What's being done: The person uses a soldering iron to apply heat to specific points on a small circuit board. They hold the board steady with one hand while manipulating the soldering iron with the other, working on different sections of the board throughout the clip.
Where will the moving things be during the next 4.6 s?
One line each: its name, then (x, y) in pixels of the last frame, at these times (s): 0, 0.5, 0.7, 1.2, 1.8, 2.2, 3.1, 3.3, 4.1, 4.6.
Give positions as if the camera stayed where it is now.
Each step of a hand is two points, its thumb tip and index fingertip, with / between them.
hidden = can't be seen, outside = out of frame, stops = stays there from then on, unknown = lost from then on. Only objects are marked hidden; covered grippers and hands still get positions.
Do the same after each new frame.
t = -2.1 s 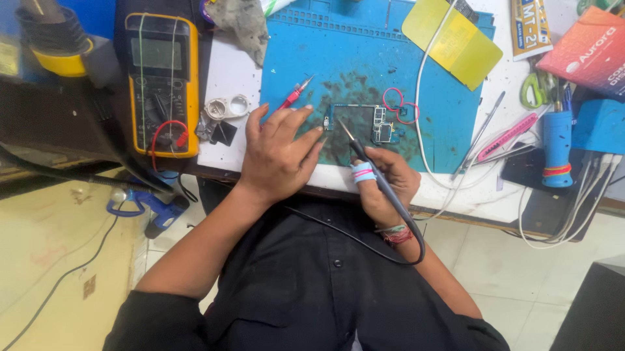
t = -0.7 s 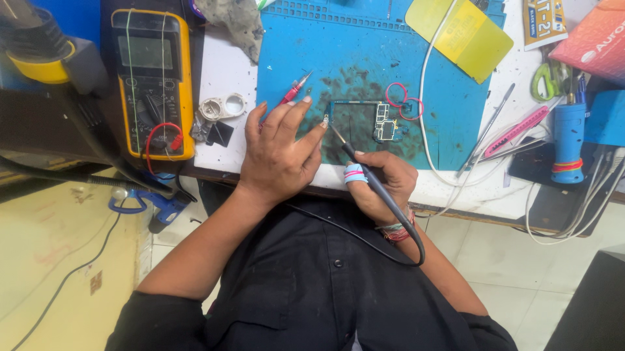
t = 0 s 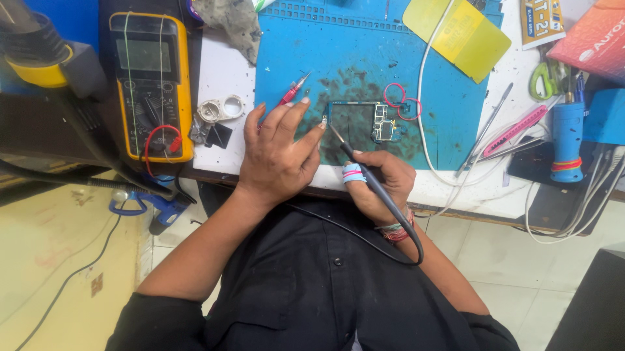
soldering iron: (366, 172) (365, 171) (365, 171) (366, 172) (366, 172) (366, 172) (367, 204) (388, 181) (368, 172) (369, 171)
right hand: (351, 164)/(356, 156) (351, 164)/(356, 154) (351, 163)/(356, 154) (351, 163)/(356, 154) (351, 164)/(357, 154) (351, 163)/(357, 155) (362, 201)/(356, 192) (369, 168)/(378, 160) (350, 164)/(363, 158) (350, 162)/(363, 156)

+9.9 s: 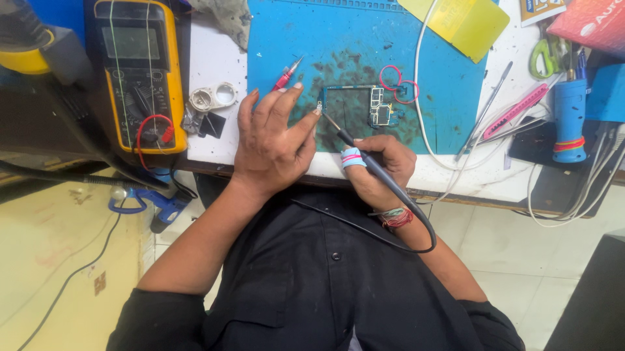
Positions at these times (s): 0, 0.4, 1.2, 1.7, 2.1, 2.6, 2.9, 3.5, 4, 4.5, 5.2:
soldering iron: (367, 158) (367, 161) (369, 160) (368, 161) (367, 159) (366, 161) (367, 163) (384, 160) (397, 159) (397, 156) (374, 164)
phone circuit board: (371, 98) (372, 99) (374, 98) (373, 99) (372, 99) (373, 100) (371, 100) (372, 101) (363, 89) (325, 50) (312, 56)
left hand: (312, 131)/(316, 113) (313, 131)/(315, 113) (313, 130)/(315, 112) (313, 130)/(314, 112) (313, 129)/(315, 111) (313, 131)/(315, 112) (312, 132)/(314, 113) (309, 131)/(317, 102) (302, 123)/(310, 108) (325, 120)/(319, 108) (326, 124)/(322, 117)
right hand: (350, 149)/(360, 146) (349, 150)/(360, 147) (351, 150)/(360, 146) (349, 151)/(359, 147) (349, 150)/(359, 147) (349, 152)/(359, 149) (350, 153)/(360, 150) (369, 148)/(381, 144) (385, 150)/(397, 142) (388, 146)/(398, 140) (360, 154)/(370, 148)

